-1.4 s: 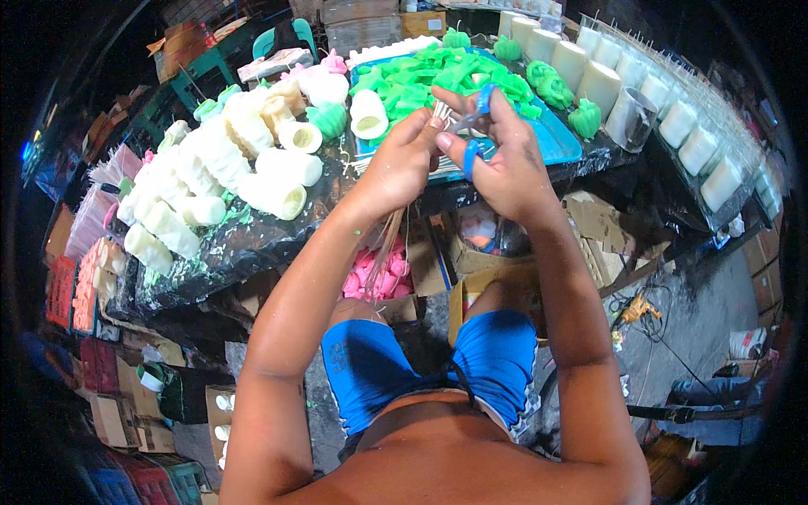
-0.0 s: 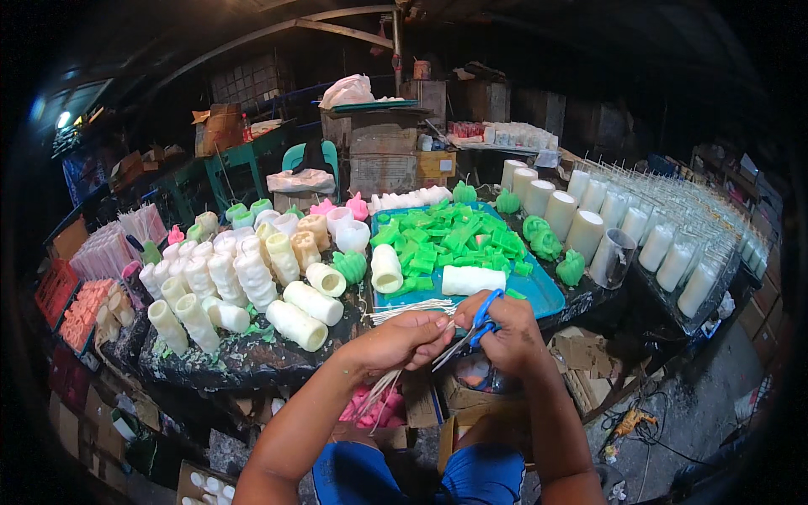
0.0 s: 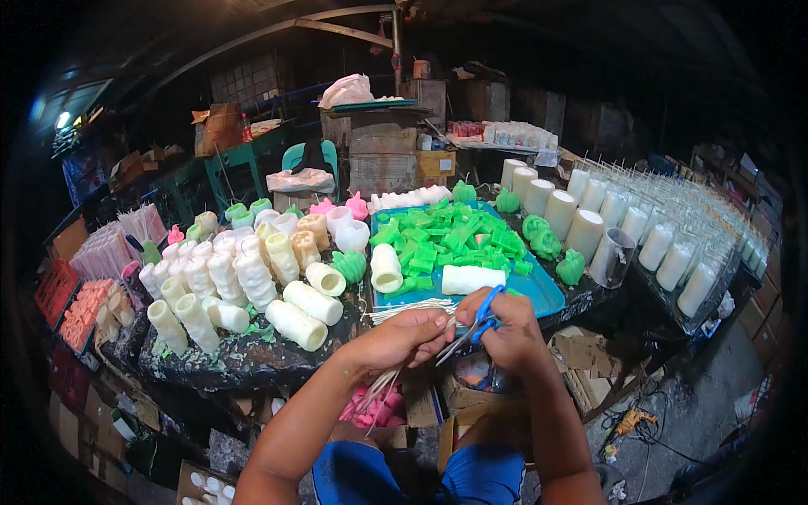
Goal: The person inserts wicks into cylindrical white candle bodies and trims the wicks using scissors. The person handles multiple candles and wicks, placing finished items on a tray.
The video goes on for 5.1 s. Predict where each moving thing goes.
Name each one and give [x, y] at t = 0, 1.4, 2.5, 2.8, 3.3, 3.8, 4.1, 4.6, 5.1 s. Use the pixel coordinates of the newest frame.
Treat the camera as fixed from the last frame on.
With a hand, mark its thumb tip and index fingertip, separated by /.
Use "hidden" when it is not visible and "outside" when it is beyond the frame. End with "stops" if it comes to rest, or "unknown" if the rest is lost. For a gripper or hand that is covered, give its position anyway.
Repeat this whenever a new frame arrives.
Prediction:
blue-handled scissors: [477, 326] [472, 270] [487, 358] [479, 328] [494, 343] [509, 308] [515, 331] [520, 320] [502, 315]
bundle of white wicks: [410, 357] [420, 299] [424, 334] [436, 334] [383, 356] [416, 297] [408, 310] [414, 299] [404, 301]
left hand: [446, 319]/[446, 339] [433, 292]/[434, 304] [419, 333]/[415, 340] [428, 335]/[422, 340] [422, 331]/[425, 334] [407, 294]/[414, 311] [402, 314]/[407, 328] [403, 300]/[408, 318] [398, 302]/[396, 321]
right hand: [480, 324]/[470, 315] [448, 275]/[458, 274] [477, 361]/[494, 362] [475, 338]/[491, 346] [486, 350]/[498, 347] [492, 306]/[503, 326] [499, 330]/[506, 349] [503, 313]/[505, 340] [493, 320]/[497, 319]

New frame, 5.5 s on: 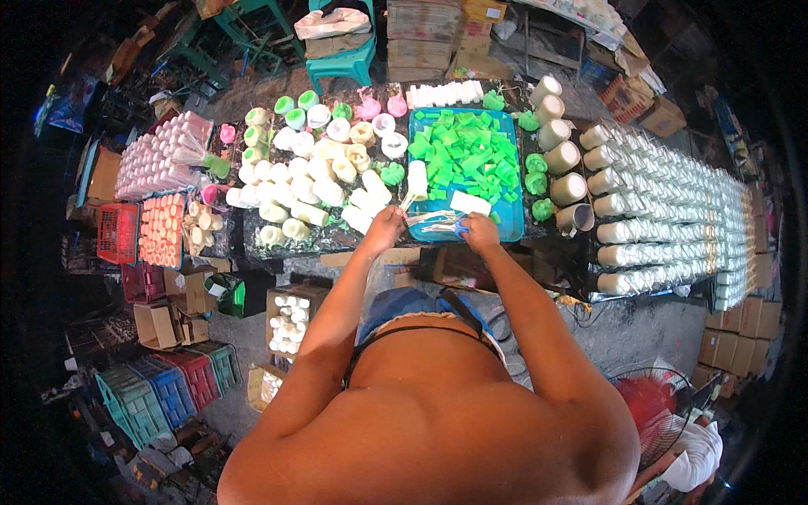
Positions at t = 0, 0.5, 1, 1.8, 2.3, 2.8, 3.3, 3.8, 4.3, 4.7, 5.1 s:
blue-handled scissors: [461, 227] [470, 224] [470, 225] [446, 184] [458, 158] [468, 155] [479, 156] [465, 175] [472, 171] [465, 183] [469, 183]
bundle of white wicks: [401, 208] [409, 198] [413, 178] [448, 221] [439, 174] [440, 176] [451, 180] [442, 181] [443, 182] stops
left hand: [400, 210]/[405, 221] [410, 197]/[411, 204] [413, 179]/[413, 186] [429, 180]/[439, 181] [439, 180]/[436, 186] [438, 183]/[438, 192] [447, 186]/[444, 195] [441, 185]/[439, 192] [440, 188]/[441, 196] stops
right hand: [462, 234]/[464, 226] [469, 230]/[471, 223] [471, 230]/[475, 224] [441, 189]/[439, 189] [449, 165]/[450, 166] [457, 156]/[452, 152] [476, 146]/[448, 150] [453, 182]/[452, 157] [456, 180]/[454, 155] [453, 192]/[450, 164] [455, 196]/[452, 163]

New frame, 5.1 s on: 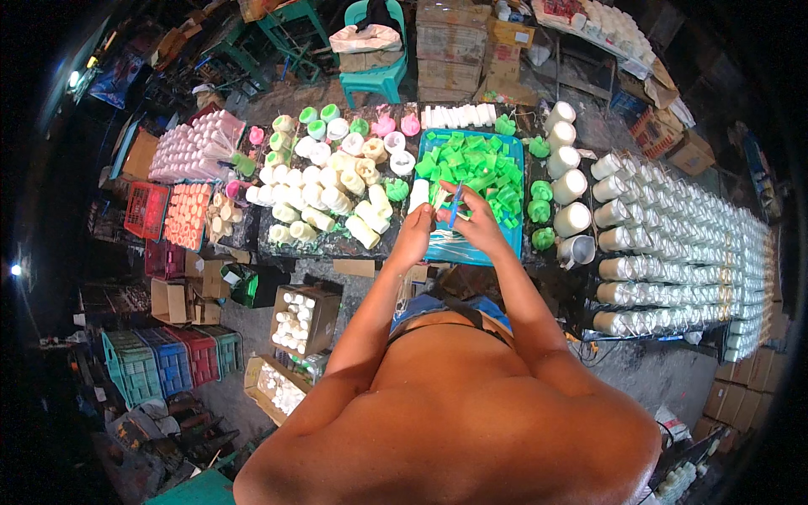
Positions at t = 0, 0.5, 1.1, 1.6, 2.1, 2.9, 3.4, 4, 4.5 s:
blue-handled scissors: [456, 205] [454, 206] [469, 189] [455, 200] [460, 189] [449, 195] [443, 211] [458, 244] [451, 258]
bundle of white wicks: [434, 206] [435, 206] [442, 208] [442, 196] [444, 201] [434, 197] [429, 204] [415, 209] [431, 215]
left hand: [430, 207]/[435, 220] [428, 208]/[433, 222] [436, 211]/[444, 222] [429, 210]/[432, 223] [434, 210]/[441, 215] [426, 207]/[428, 210] [423, 212]/[424, 216] [409, 222]/[412, 225] [418, 227]/[420, 232]
right hand: [439, 216]/[442, 184] [440, 215]/[442, 186] [456, 189]/[453, 191] [444, 200]/[439, 200] [446, 190]/[443, 195] [436, 201]/[436, 205] [432, 211]/[432, 217] [452, 249]/[468, 247] [441, 255]/[451, 262]

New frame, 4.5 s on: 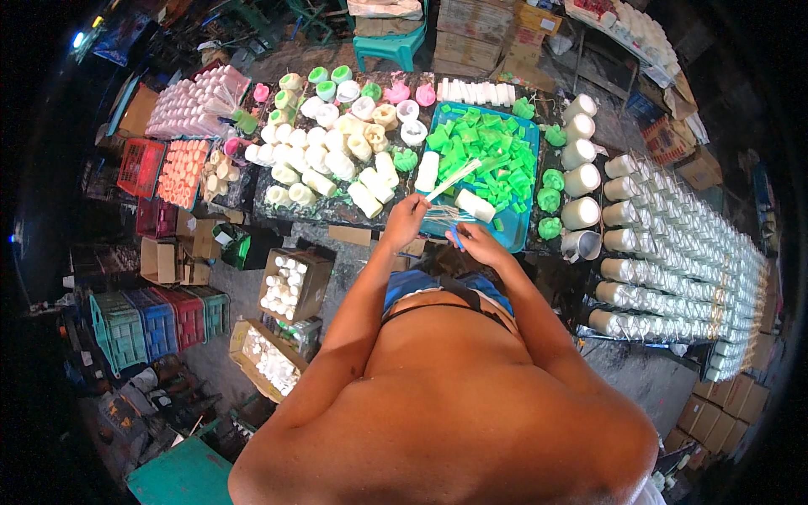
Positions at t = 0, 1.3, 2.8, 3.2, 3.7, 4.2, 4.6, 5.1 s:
bundle of white wicks: [439, 189] [454, 204] [453, 206] [448, 212] [449, 216] stops
left hand: [425, 201]/[426, 206] [436, 213]/[437, 221] [437, 216]/[439, 222] stops

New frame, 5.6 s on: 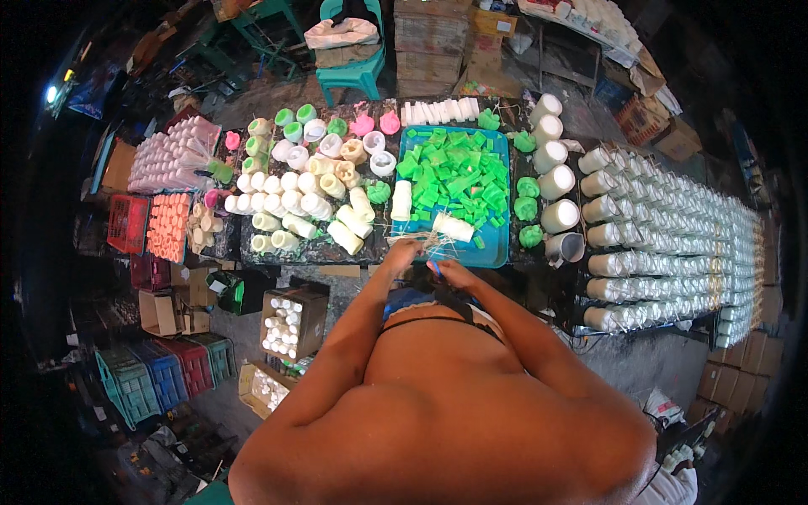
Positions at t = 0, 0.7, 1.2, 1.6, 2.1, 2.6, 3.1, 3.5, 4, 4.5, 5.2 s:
blue-handled scissors: [433, 265] [433, 262] [446, 236] [489, 231] [489, 234] [488, 238] [488, 243] [488, 243] [488, 243] [488, 243] hidden
bundle of white wicks: [424, 242] [417, 245] [420, 242] [421, 242] [418, 241] [421, 257] [412, 233] [409, 236] [404, 237] [407, 236] [435, 233]
left hand: [421, 247]/[420, 255] [415, 246]/[414, 254] [419, 236]/[426, 237] [410, 234]/[410, 238] [407, 223]/[410, 228] [409, 210]/[416, 210] [396, 200]/[400, 202] [386, 199]/[394, 203] [379, 202]/[382, 206] [370, 206]/[376, 213] [429, 235]/[426, 233]
right hand: [427, 261]/[434, 277] [425, 256]/[433, 276] [439, 239]/[438, 243] [489, 231]/[501, 233] [467, 233]/[475, 228] [467, 211]/[471, 213] [426, 240]/[433, 244] [421, 247]/[426, 249] [411, 237]/[421, 229] [409, 239]/[413, 246] [437, 233]/[441, 237]

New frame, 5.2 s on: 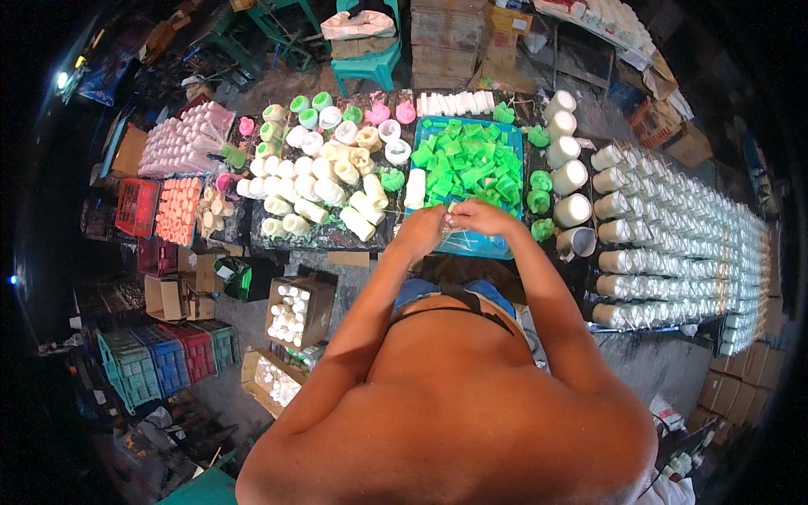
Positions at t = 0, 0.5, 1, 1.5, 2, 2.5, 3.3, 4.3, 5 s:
blue-handled scissors: hidden hidden [503, 234] [512, 252] [494, 266] [497, 262] [493, 261] [481, 266] [486, 259]
bundle of white wicks: [448, 221] [457, 222] [444, 225] [449, 223] [463, 224] [467, 232] [461, 233] [456, 236] [454, 234]
left hand: [442, 222]/[440, 220] [446, 224]/[446, 228] [434, 227]/[436, 234] [448, 224]/[448, 232] [475, 227]/[474, 232] [486, 235]/[482, 240] [482, 238]/[480, 245] [475, 241]/[472, 247] [474, 243]/[470, 248]
right hand: [450, 221]/[454, 226] [483, 210]/[484, 221] [500, 240]/[510, 236] [509, 246]/[506, 251] [484, 257]/[484, 275] [487, 253]/[483, 269] [483, 255]/[481, 271] [473, 259]/[474, 276] [478, 253]/[473, 269]

